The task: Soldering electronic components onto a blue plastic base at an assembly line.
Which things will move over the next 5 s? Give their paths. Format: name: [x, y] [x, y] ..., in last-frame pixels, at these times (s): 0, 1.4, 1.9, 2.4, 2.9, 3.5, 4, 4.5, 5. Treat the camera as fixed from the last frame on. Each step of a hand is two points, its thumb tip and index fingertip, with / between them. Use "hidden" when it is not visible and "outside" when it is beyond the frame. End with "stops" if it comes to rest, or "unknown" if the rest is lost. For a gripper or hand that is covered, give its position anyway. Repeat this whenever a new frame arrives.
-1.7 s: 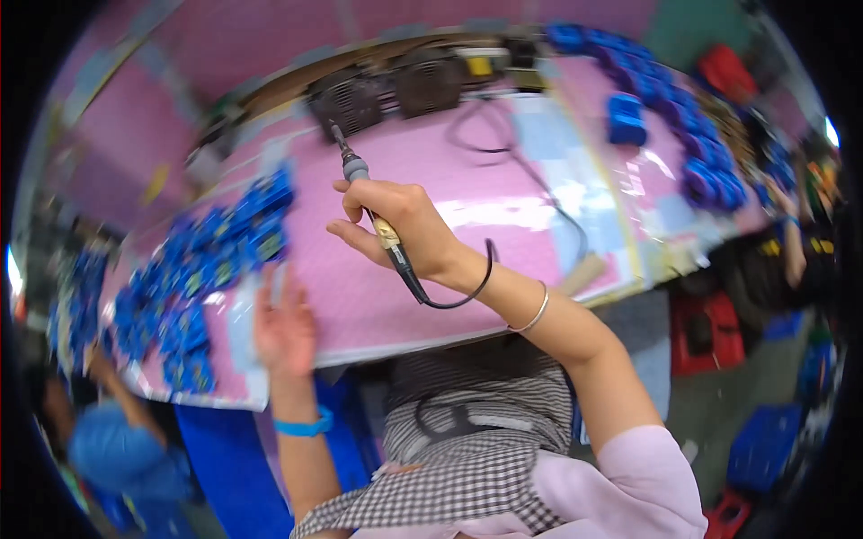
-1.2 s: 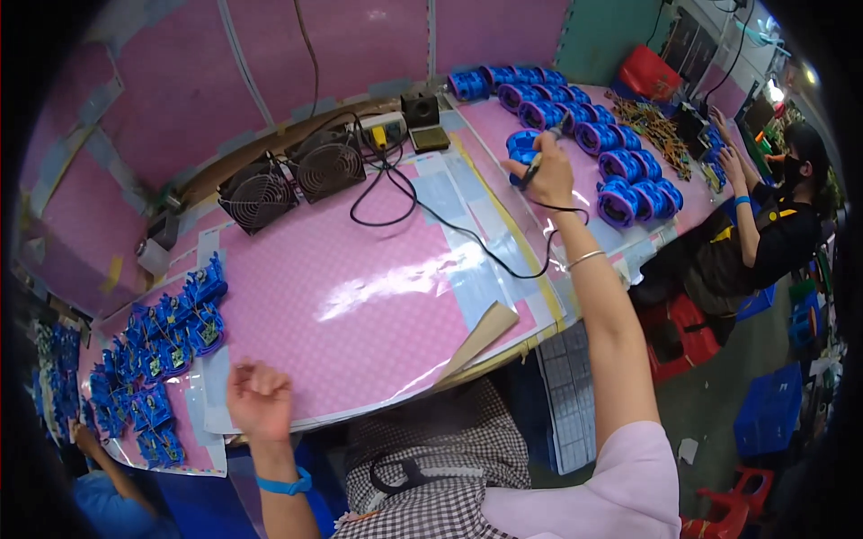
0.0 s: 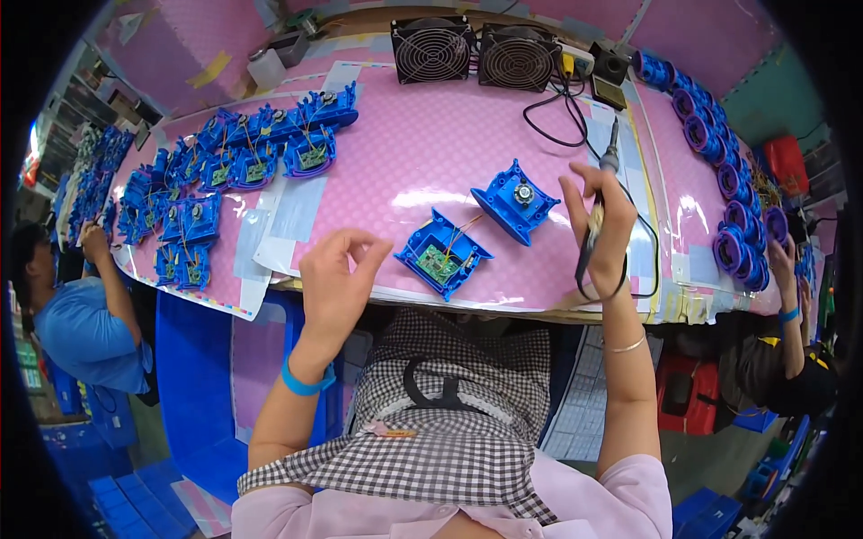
soldering iron: [608, 164] [536, 244] [534, 242] [552, 237] [547, 239] [557, 238] [557, 238] [557, 239] [549, 240]
left hand: [386, 244]/[377, 244] [454, 219]/[455, 210] [457, 218]/[460, 208] [478, 222]/[478, 212] [484, 217]/[483, 211] [460, 213]/[445, 211] [463, 211]/[449, 211] [459, 214]/[449, 209] [471, 219]/[475, 211]
right hand: [562, 183]/[584, 193] [544, 255]/[543, 238] [541, 252]/[540, 235] [564, 243]/[562, 228] [557, 246]/[557, 230] [569, 245]/[567, 230] unknown

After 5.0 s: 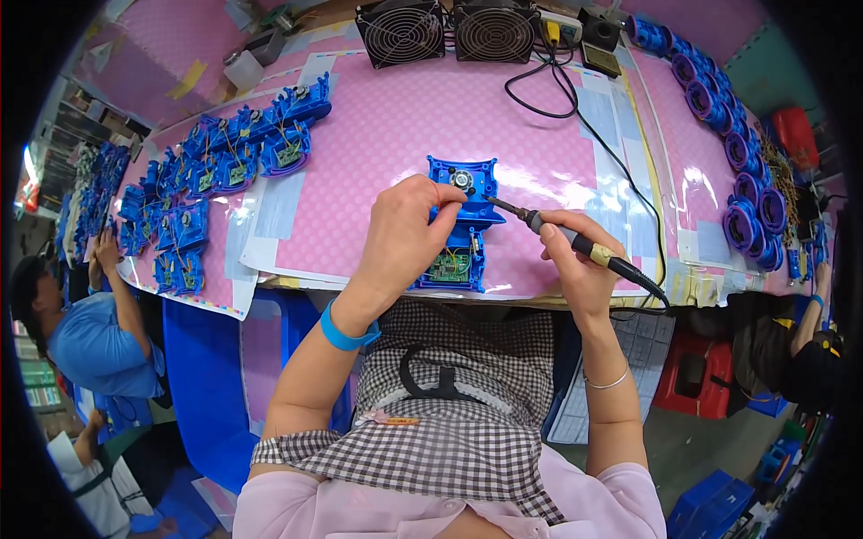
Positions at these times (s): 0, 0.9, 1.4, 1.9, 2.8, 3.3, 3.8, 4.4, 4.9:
soldering iron: [535, 221] [538, 223] [537, 224] [544, 226] [566, 215] [541, 223] [531, 221] stops
left hand: [451, 203]/[455, 194] [455, 207]/[458, 200] [452, 205]/[457, 197] [453, 204]/[456, 197] [388, 174]/[377, 157] [438, 199]/[425, 185] [430, 198]/[418, 200] [445, 200]/[443, 192] [447, 202]/[445, 194]
right hand: [546, 227]/[545, 213] [549, 228]/[548, 213] [548, 230]/[547, 215] [555, 233]/[554, 216] [571, 232]/[571, 214] [549, 236]/[549, 218] [538, 235]/[538, 219] unknown

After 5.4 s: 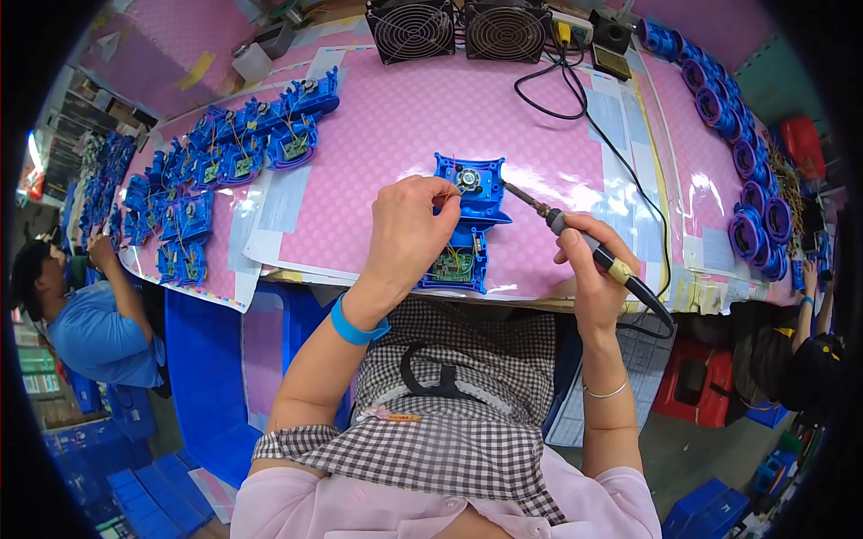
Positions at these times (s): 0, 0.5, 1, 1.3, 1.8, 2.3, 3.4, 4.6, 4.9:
soldering iron: [557, 221] [742, 262] [744, 249] [739, 249] [603, 224] [596, 148] [586, 210] [546, 232] [545, 231]
blue plastic shell with speaker: [471, 185] [471, 185] [476, 177] [325, 184] [233, 208] stops
blue plastic shell with circuit board: [454, 261] [454, 261] [466, 237] [297, 250] [218, 262] stops
blue plastic shell with speaker: hidden [761, 241] [751, 220] [742, 220] [528, 189] [506, 192] stops
blue plastic shell with circuit board: hidden hidden hidden hidden [493, 233] [483, 269] stops
left hand: [453, 199]/[450, 191] [436, 203]/[432, 189] [513, 235]/[487, 232] [331, 236]/[323, 218] [249, 247]/[306, 273] [453, 264]/[440, 246] [402, 227]/[400, 232] [458, 204]/[460, 198] [463, 200]/[464, 197]
right hand: [566, 235]/[565, 217] [736, 266]/[732, 253] [744, 236]/[754, 233] [746, 238]/[755, 231] [585, 229]/[584, 197] [558, 173]/[578, 170] [556, 244]/[559, 240] [560, 243]/[555, 226] [558, 242]/[553, 225]

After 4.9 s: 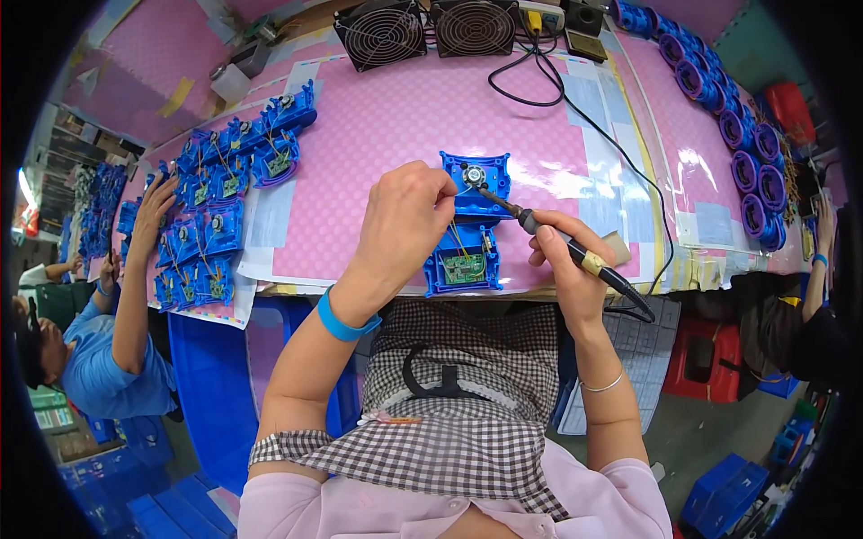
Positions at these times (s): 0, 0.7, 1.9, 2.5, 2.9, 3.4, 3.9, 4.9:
soldering iron: [529, 220] [549, 219] [549, 221] [552, 219] [553, 222] [566, 222] [574, 216] [532, 218]
left hand: [444, 197]/[444, 194] [470, 194]/[470, 187] [469, 195]/[467, 189] [475, 201]/[477, 195] [474, 201]/[475, 197] [474, 200]/[473, 199] [473, 200]/[475, 199] [459, 198]/[458, 187]
right hand: [542, 229]/[536, 212] [560, 227]/[555, 212] [563, 228]/[557, 214] [566, 227]/[562, 212] [566, 231]/[561, 216] [579, 229]/[573, 213] [589, 224]/[584, 207] [547, 226]/[541, 213]

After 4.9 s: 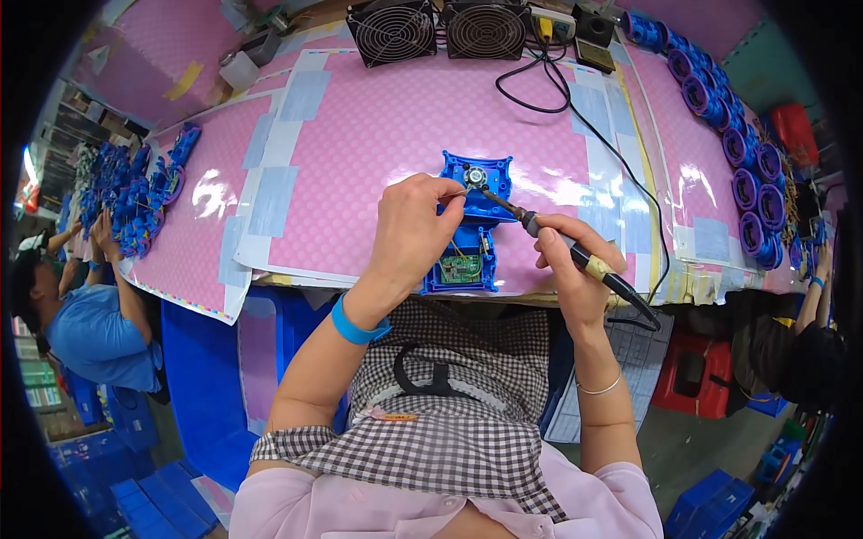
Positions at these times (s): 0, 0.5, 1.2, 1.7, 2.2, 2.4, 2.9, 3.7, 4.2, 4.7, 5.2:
soldering iron: [531, 222] [527, 221] [549, 217] [602, 204] [529, 208] [469, 205] [332, 101] hidden hidden [582, 216] [581, 121]
blue plastic shell with speaker: [477, 183] [477, 183] [477, 183] [477, 183] [457, 186] [439, 171] hidden hidden [207, 139] stops
blue plastic shell with circuit board: [461, 263] [461, 263] [461, 263] [461, 263] [444, 257] [432, 252] hidden hidden [200, 182] stops
blue plastic shell with speaker: hidden hidden hidden hidden hidden hidden hidden hidden hidden [528, 190] [492, 140]
blue plastic shell with circuit board: hidden hidden hidden hidden hidden hidden hidden hidden hidden [538, 209] [479, 217]
left hand: [460, 198]/[459, 188] [461, 199]/[461, 189] [462, 200]/[461, 189] [460, 202]/[459, 193] [388, 184]/[389, 181] [292, 228]/[301, 242] [240, 269]/[245, 278] [55, 170]/[55, 130] unknown
right hand: [545, 231]/[540, 218] [541, 228]/[536, 215] [560, 228]/[556, 212] [599, 230]/[599, 208] [485, 290]/[522, 250] [431, 283]/[453, 246] [300, 179]/[324, 162] [756, 199]/[775, 193] [679, 103]/[688, 88] [551, 213]/[575, 170] [529, 124]/[570, 123]

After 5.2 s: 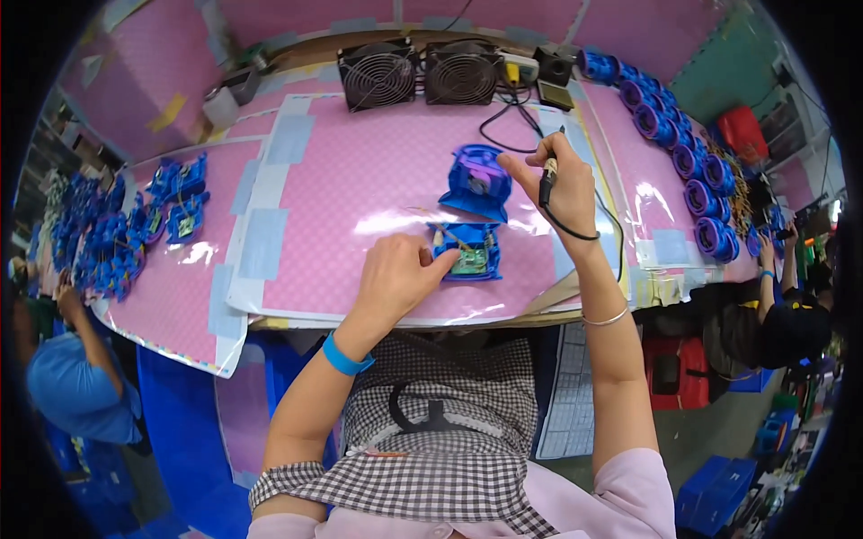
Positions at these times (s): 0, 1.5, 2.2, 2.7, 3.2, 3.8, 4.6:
soldering iron: [553, 159] [498, 251] [495, 250] [514, 246] [510, 246] [520, 245] [517, 245]
blue plastic shell with speaker: [479, 182] [453, 218] stops
blue plastic shell with circuit board: [468, 252] [447, 288] stops
left hand: [447, 255]/[423, 258] [411, 242]/[415, 232] [414, 237]/[418, 228] [438, 235]/[442, 219] [443, 231]/[448, 217] [397, 233]/[385, 235] [438, 238]/[435, 228]
right hand: [507, 165]/[543, 162] [509, 259]/[504, 244] [508, 257]/[503, 242] [528, 251]/[523, 238] [523, 252]/[518, 237] [534, 250]/[528, 236] [529, 252]/[525, 236]

